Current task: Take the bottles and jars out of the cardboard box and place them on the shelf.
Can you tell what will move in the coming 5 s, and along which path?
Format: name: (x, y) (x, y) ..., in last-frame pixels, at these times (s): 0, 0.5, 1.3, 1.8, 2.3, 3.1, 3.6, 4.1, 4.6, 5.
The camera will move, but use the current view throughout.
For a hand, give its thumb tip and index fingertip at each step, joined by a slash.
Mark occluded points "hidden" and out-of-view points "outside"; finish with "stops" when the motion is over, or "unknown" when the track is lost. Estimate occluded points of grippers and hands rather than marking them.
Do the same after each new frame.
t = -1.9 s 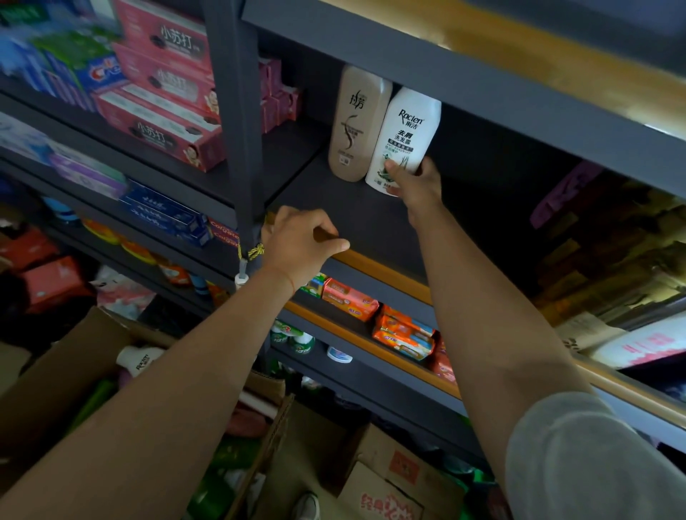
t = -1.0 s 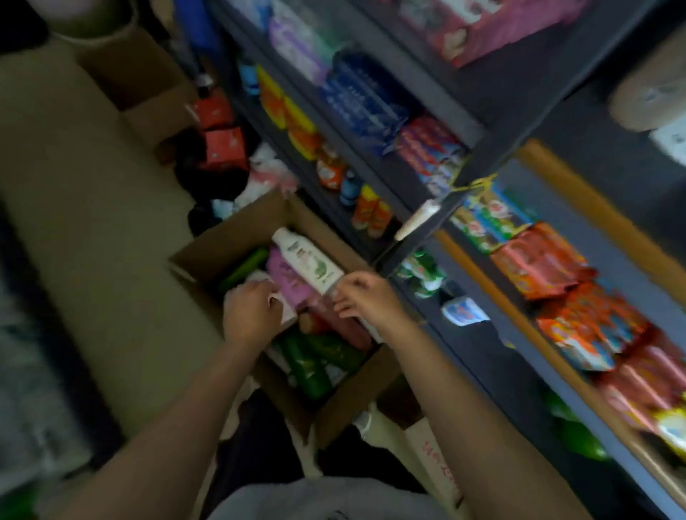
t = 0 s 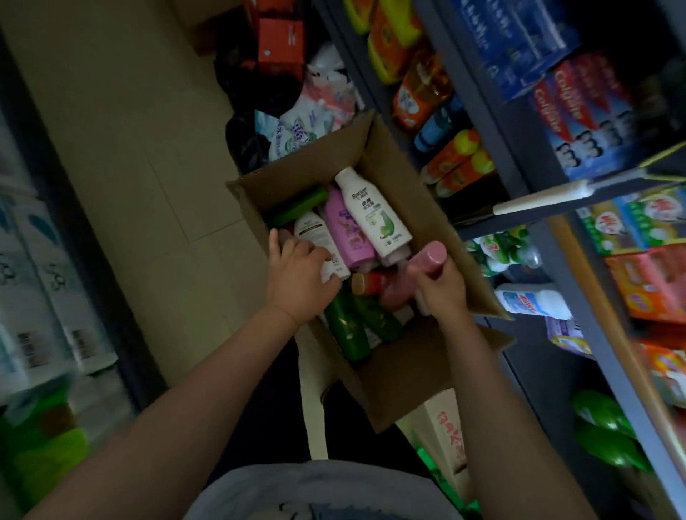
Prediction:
rose pink shampoo bottle: (415, 274) (525, 238) outside outside outside hidden hidden hidden outside outside
white Rocien bottle with green picture: (373, 212) (373, 212) (373, 212) (373, 212) (373, 212) (373, 212) (372, 213) (346, 223) (628, 282) outside
left hand: (337, 273)/(324, 263) (671, 332)/(644, 296) outside outside outside (337, 289)/(327, 268) (310, 287)/(307, 286) (319, 279)/(316, 278) (616, 195)/(604, 204) unknown
right hand: (409, 268)/(423, 254) outside outside outside outside (421, 294)/(419, 302) (381, 230)/(389, 241) (351, 230)/(354, 230) (509, 307)/(516, 255) outside

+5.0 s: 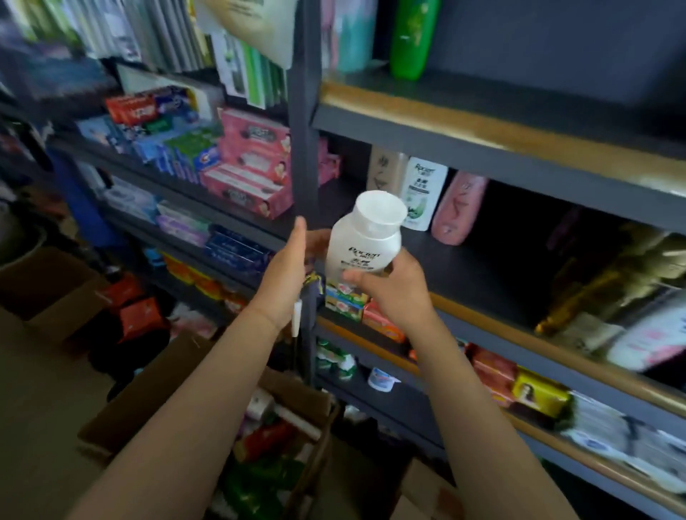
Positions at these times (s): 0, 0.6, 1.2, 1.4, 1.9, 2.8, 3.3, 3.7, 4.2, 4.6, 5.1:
white Rocien bottle with green picture: (363, 244) (412, 211) (419, 196) (419, 195) (420, 190) (420, 190) (420, 190) (420, 190) (420, 190) (420, 190) hidden
white Rocien bottle with coconut picture: hidden hidden hidden hidden hidden (196, 439) (162, 420) (187, 358) (376, 242) (413, 227) (414, 207)
left hand: (311, 218)/(339, 232) (364, 272)/(366, 251) (358, 278)/(364, 252) (358, 278)/(363, 252) (273, 302)/(282, 302) (127, 508)/(126, 505) (128, 439)/(134, 439) (171, 324)/(194, 327) (385, 257)/(376, 225) (368, 283)/(369, 260) (356, 277)/(367, 250)
right hand: (345, 277)/(363, 244) (392, 236)/(412, 228) (402, 220)/(434, 212) (402, 219)/(435, 215) (329, 238)/(333, 253) (194, 442)/(207, 450) (163, 416)/(176, 404) (187, 397)/(209, 339) (358, 285)/(376, 244) (393, 251)/(414, 235) (397, 231)/(432, 222)

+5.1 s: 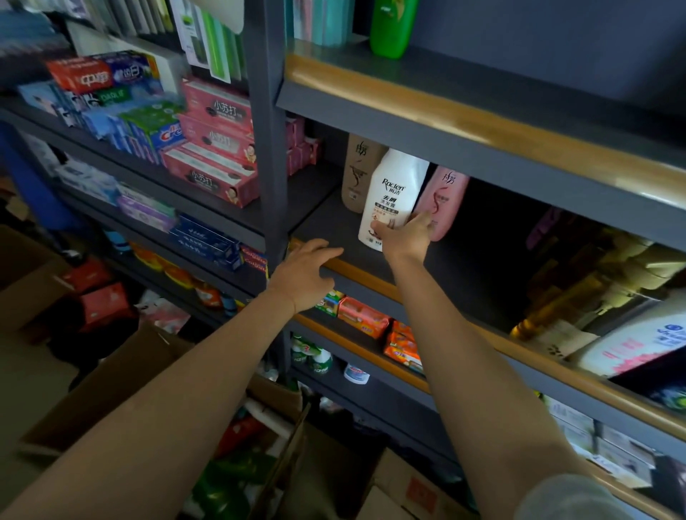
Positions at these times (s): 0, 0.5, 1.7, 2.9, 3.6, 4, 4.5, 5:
cream bottle with gold swirl: (187, 380) (187, 380) (187, 380) (148, 389) (447, 243) (449, 222) (437, 210) (434, 216)
left hand: (328, 274)/(341, 245) (328, 274)/(341, 243) (123, 452)/(125, 464) (123, 350)/(150, 357) (382, 266)/(385, 264) (388, 275)/(388, 277) (384, 276)/(386, 270) (223, 356)/(228, 352)
right hand: (374, 225)/(411, 216) (377, 225)/(411, 216) (209, 410)/(216, 412) (154, 415)/(174, 402) (398, 272)/(431, 244) (419, 237)/(450, 226) (415, 225)/(451, 219) (243, 348)/(236, 352)

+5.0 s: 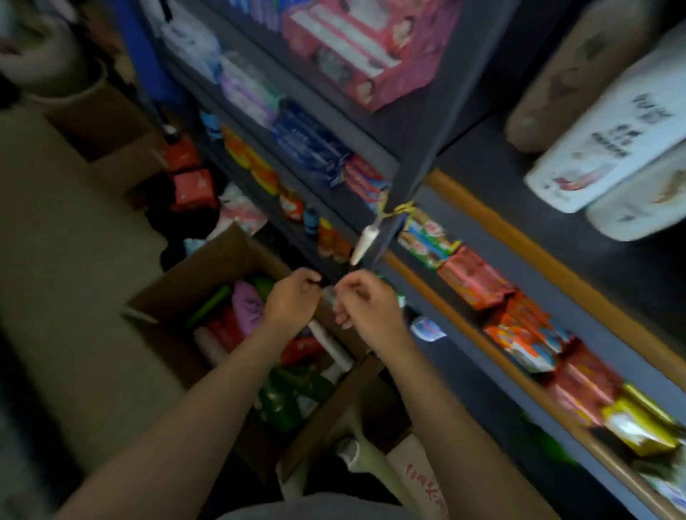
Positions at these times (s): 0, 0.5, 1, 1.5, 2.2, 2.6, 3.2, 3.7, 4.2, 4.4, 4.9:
bright pink Rejoice bottle: (248, 307) (240, 310) (234, 310) (257, 249) hidden outside outside outside outside outside hidden
left hand: (313, 286)/(319, 282) (174, 341)/(171, 328) (177, 339)/(175, 330) (225, 207)/(268, 215) unknown
right hand: (342, 288)/(336, 291) (250, 330)/(255, 332) (232, 312)/(236, 317) (266, 295)/(270, 269) unknown

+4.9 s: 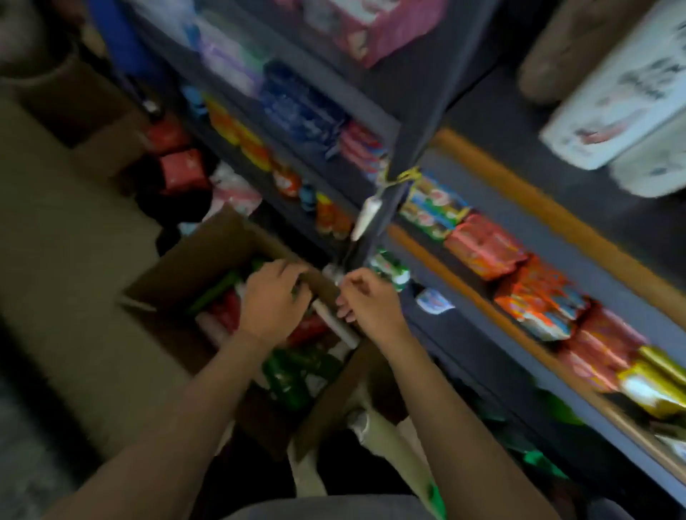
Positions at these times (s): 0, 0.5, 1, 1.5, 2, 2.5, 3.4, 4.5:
red bottle with gold cap: hidden (302, 324) (259, 305) (263, 166) hidden hidden hidden hidden
pale pink shampoo bottle: (212, 329) hidden hidden hidden hidden hidden hidden (201, 338)
left hand: (306, 287)/(302, 279) (200, 316)/(167, 291) (207, 312)/(178, 292) (287, 177)/(322, 179) unknown
right hand: (343, 283)/(339, 290) (273, 345)/(279, 328) (261, 306)/(267, 289) (339, 177)/(318, 189) unknown

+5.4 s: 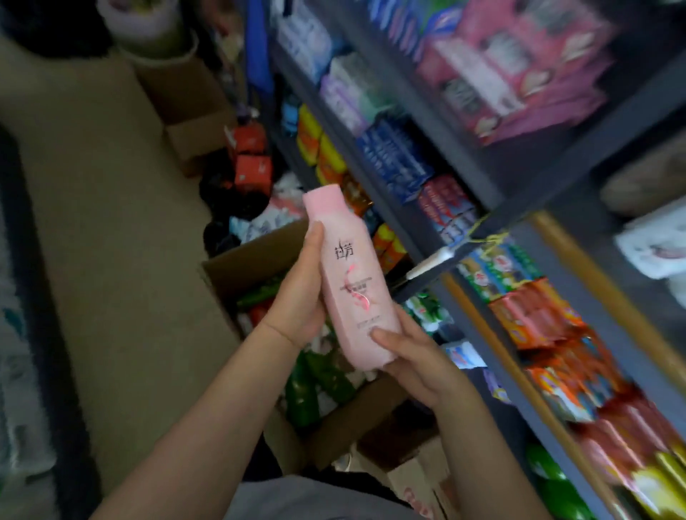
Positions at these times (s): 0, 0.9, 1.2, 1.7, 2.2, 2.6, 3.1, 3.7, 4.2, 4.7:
pale pink shampoo bottle: (352, 279) outside outside outside outside outside outside outside hidden hidden
left hand: (324, 225)/(353, 240) outside outside (650, 187)/(664, 153) (655, 177)/(631, 170) (679, 177)/(651, 168) (672, 178)/(658, 164) (427, 253)/(444, 260) (239, 341)/(216, 304) (242, 338)/(220, 306)
right hand: (368, 336)/(362, 301) outside (651, 230)/(685, 215) (653, 195)/(678, 198) (658, 232)/(640, 223) outside/(632, 218) outside/(625, 215) (533, 253)/(508, 249) (312, 362)/(312, 364) (313, 380)/(321, 369)

